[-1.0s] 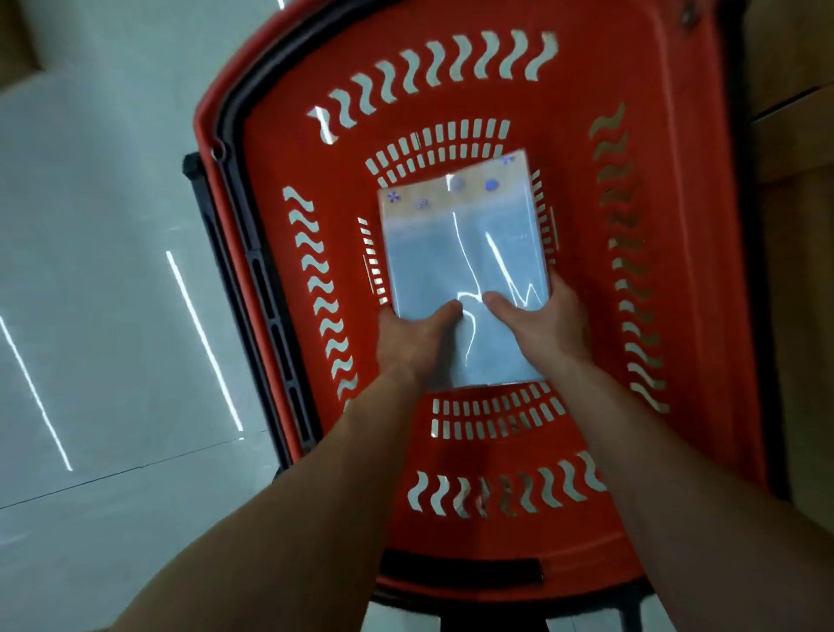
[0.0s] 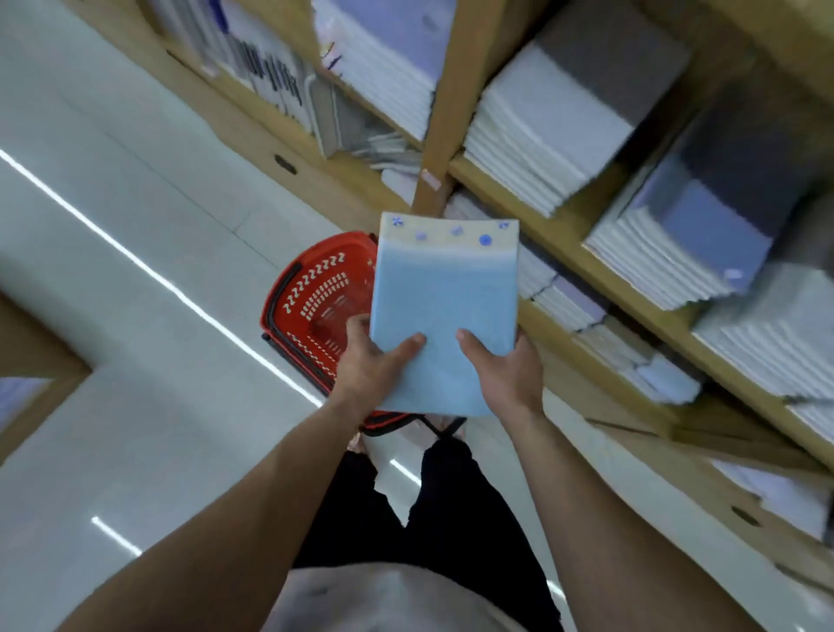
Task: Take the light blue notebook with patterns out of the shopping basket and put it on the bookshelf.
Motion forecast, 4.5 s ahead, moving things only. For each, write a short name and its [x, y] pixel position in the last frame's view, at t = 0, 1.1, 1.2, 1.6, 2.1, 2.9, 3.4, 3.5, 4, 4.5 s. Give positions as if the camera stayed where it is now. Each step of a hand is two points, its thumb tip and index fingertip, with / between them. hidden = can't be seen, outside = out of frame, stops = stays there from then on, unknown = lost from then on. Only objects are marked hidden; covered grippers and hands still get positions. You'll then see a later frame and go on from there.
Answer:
light blue patterned notebook: [443, 313] outside outside outside outside outside outside outside outside outside
left hand: [423, 336]/[378, 320] outside/[828, 528] outside outside outside outside outside outside outside/[827, 407] outside
right hand: [459, 335]/[479, 331] outside outside outside outside outside outside outside outside outside

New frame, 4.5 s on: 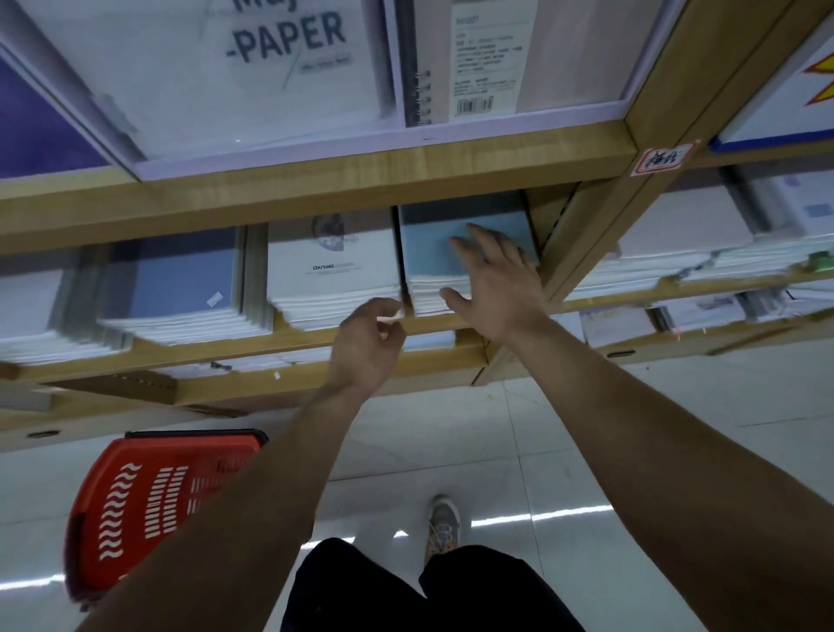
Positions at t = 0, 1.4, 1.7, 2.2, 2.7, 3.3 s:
left hand: [396, 325]/[401, 307] [314, 334]/[304, 283] [223, 336]/[192, 283] [208, 306]/[201, 266] [213, 311]/[202, 262] [201, 316]/[187, 270]
right hand: [444, 289]/[456, 235] [399, 296]/[412, 251] [302, 317]/[306, 276] [286, 295]/[291, 250] [292, 298]/[289, 250] [294, 307]/[290, 249]

